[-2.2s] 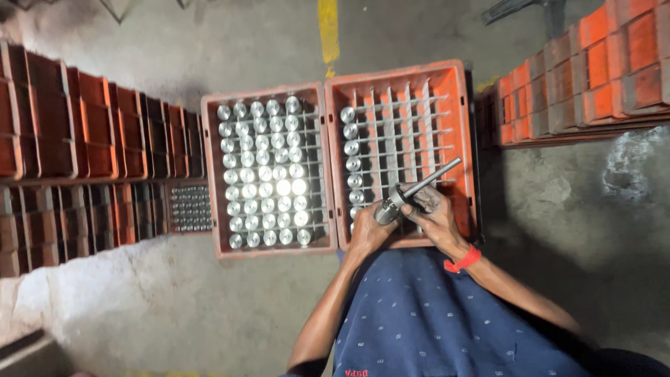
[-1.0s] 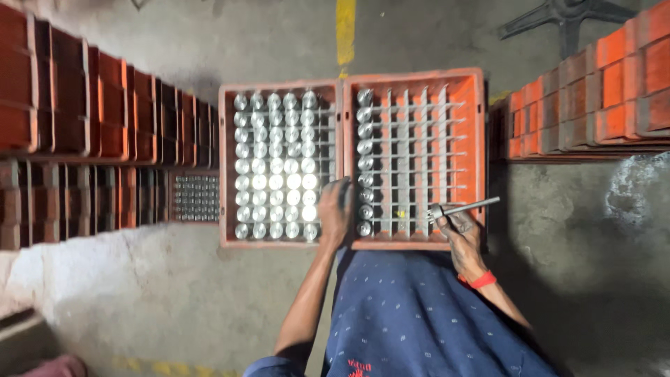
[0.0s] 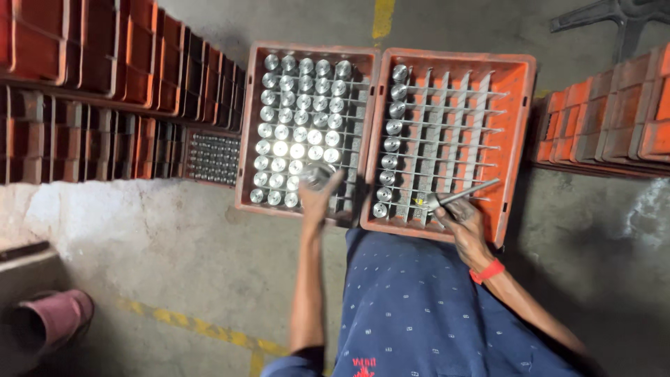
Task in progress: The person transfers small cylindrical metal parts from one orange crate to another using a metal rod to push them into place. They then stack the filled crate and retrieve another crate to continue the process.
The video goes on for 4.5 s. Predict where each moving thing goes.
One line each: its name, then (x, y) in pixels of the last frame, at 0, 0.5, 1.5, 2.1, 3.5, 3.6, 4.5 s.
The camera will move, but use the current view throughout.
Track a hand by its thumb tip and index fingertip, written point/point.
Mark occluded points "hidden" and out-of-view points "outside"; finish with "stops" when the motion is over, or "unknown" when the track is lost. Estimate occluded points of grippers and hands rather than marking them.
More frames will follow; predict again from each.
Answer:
shiny metal cylinder: (317, 176) (418, 216) (397, 214) stops
shiny metal cylinder: (328, 187) (328, 187) (328, 189) (390, 193) (401, 197) stops
shiny metal cylinder: (331, 155) (331, 155) (331, 155) (331, 155) (331, 171) (329, 173) (428, 220)
left hand: (339, 178)/(331, 177) (427, 223)/(419, 202) (328, 203)/(317, 182) (398, 197)/(389, 189) (336, 179)/(324, 163) (333, 182)/(321, 165) (435, 234)/(429, 213)
right hand: (435, 211)/(437, 196) (435, 219)/(437, 198) (439, 209)/(441, 197) (428, 207)/(430, 193) (435, 207)/(437, 195) (432, 207)/(435, 194) (440, 224)/(439, 206)

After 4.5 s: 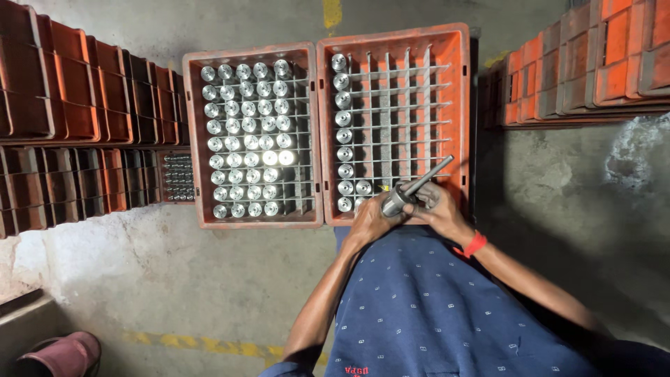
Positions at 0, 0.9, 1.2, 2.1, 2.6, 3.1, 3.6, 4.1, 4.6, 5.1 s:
metal rod with splined gauge head: (422, 180) (428, 172) (424, 176) (425, 175) (454, 169) (424, 174) (408, 167) (418, 173) (450, 169) (428, 175)
shiny metal cylinder: (286, 158) (288, 157) (275, 166) (392, 207) (382, 185) stops
shiny metal cylinder: (284, 140) (284, 140) (284, 140) (284, 140) (284, 140) (288, 140) (348, 182) (385, 206) (365, 169) (365, 169)
left hand: (405, 217)/(396, 196) (298, 164)/(282, 148) (293, 172)/(275, 158) (405, 218)/(392, 199) (348, 200)/(354, 182) (300, 142)/(279, 125) (361, 186)/(344, 167) (396, 216)/(385, 196) (337, 185)/(343, 161) (301, 123)/(281, 110)
right hand: (406, 206)/(404, 188) (405, 190)/(406, 176) (397, 194)/(402, 178) (410, 198)/(408, 183) (429, 186)/(431, 172) (400, 194)/(404, 179) (384, 191)/(385, 175) (406, 197)/(403, 181) (424, 186)/(426, 172) (403, 191)/(407, 177)

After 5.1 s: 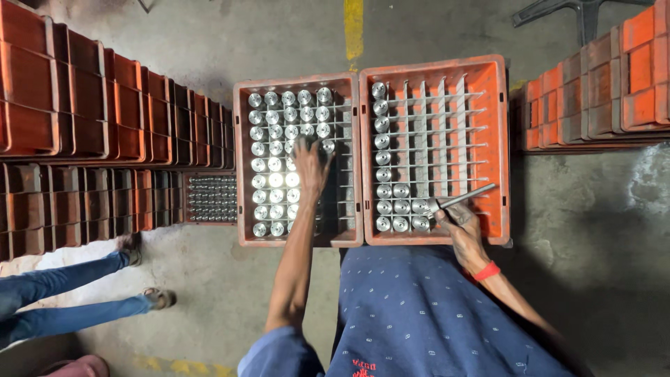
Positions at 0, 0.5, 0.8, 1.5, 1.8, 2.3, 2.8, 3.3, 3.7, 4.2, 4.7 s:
metal rod with splined gauge head: (462, 198) (447, 186) (448, 201) (491, 189) (480, 202) (470, 206) (443, 188) (487, 174) (484, 197) (464, 210) (442, 192)
shiny metal cylinder: (327, 146) (389, 204) (415, 223) (400, 177) stops
shiny metal cylinder: (323, 130) (323, 130) (323, 130) (323, 130) (323, 130) (312, 146) (405, 216) (399, 188) (401, 157) stops
shiny metal cylinder: (322, 113) (322, 113) (322, 113) (322, 113) (322, 113) (322, 113) (322, 113) (322, 113) (322, 113) (326, 113) (358, 178)
left hand: (336, 148)/(317, 135) (401, 206)/(389, 191) (422, 233)/(416, 216) (381, 196)/(396, 172) (331, 151)/(321, 134) (328, 150)/(313, 140) (411, 224)/(404, 206) (405, 201)/(390, 181) (372, 171)/(374, 152) (335, 115)/(318, 97) (377, 182)/(370, 179)
right hand: (437, 214)/(439, 200) (422, 209)/(423, 194) (426, 226)/(425, 206) (465, 204)/(465, 192) (453, 217)/(456, 200) (442, 220)/(445, 205) (421, 215)/(419, 197) (458, 192)/(458, 180) (458, 211)/(460, 197) (438, 224)/(442, 210) (415, 214)/(419, 198)

